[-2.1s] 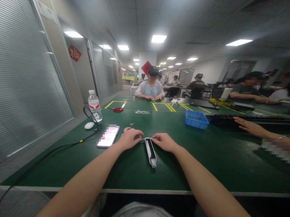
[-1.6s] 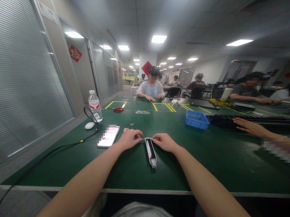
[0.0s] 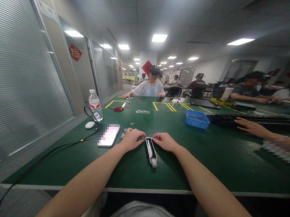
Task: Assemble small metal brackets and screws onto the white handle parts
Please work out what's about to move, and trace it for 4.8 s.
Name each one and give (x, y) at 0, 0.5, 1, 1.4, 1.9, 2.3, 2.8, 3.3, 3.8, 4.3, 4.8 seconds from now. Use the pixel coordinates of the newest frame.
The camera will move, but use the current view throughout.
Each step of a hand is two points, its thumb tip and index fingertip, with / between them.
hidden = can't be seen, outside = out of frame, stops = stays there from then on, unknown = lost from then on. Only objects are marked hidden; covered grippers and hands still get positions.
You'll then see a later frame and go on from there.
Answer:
small metal screw: hidden hidden hidden hidden hidden hidden (147, 135) (148, 137) (153, 135) (154, 139) (154, 138)
left hand: (144, 140)/(146, 138) (144, 141)/(147, 132) (142, 142)/(139, 125) (142, 142)/(140, 126) (136, 138)/(142, 129) (138, 134)/(143, 129) (147, 137)/(148, 129) (148, 139)/(149, 130) (147, 138)/(149, 133) (145, 140)/(147, 139) (144, 141)/(146, 140)
right hand: (153, 139)/(152, 141) (153, 139)/(152, 141) (153, 139)/(152, 141) (152, 139)/(152, 141) (153, 140)/(152, 141) (154, 137)/(152, 137) (149, 139)/(147, 136) (149, 141)/(148, 140) (153, 138)/(154, 137) stops

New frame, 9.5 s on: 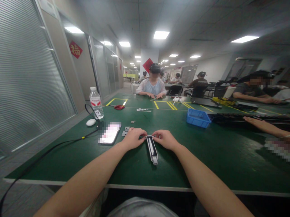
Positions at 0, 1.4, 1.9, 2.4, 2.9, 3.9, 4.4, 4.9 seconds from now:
left hand: (145, 138)/(147, 137) (145, 139)/(147, 137) (146, 138)/(147, 137) (138, 133)/(138, 124) (138, 136)/(141, 126) (139, 137)/(144, 130) (139, 137)/(144, 132) (139, 137)/(143, 128)

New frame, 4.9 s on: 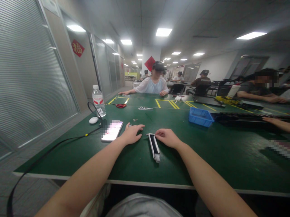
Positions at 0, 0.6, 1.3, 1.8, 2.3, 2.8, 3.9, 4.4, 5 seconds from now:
left hand: (141, 135)/(145, 126) (141, 135)/(145, 130) (141, 135)/(144, 132) (142, 135)/(142, 134) (142, 135)/(143, 136) (144, 132)/(144, 134) stops

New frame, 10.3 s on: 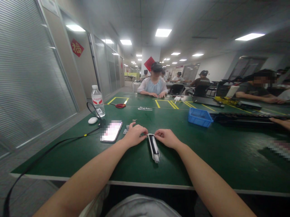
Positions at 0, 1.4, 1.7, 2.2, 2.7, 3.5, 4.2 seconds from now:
small metal screw: hidden hidden hidden (141, 136) (141, 136) (141, 134) (154, 130)
left hand: (146, 136)/(147, 135) (147, 136)/(148, 135) (147, 137)/(149, 135) (140, 131)/(142, 130) (141, 136)/(141, 136) (141, 134)/(141, 134) (148, 130)/(148, 131)
right hand: (156, 136)/(155, 137) (156, 136)/(154, 137) (156, 136)/(155, 137) (156, 136)/(155, 137) (156, 136)/(155, 137) (156, 136)/(155, 137) (155, 132)/(153, 130)

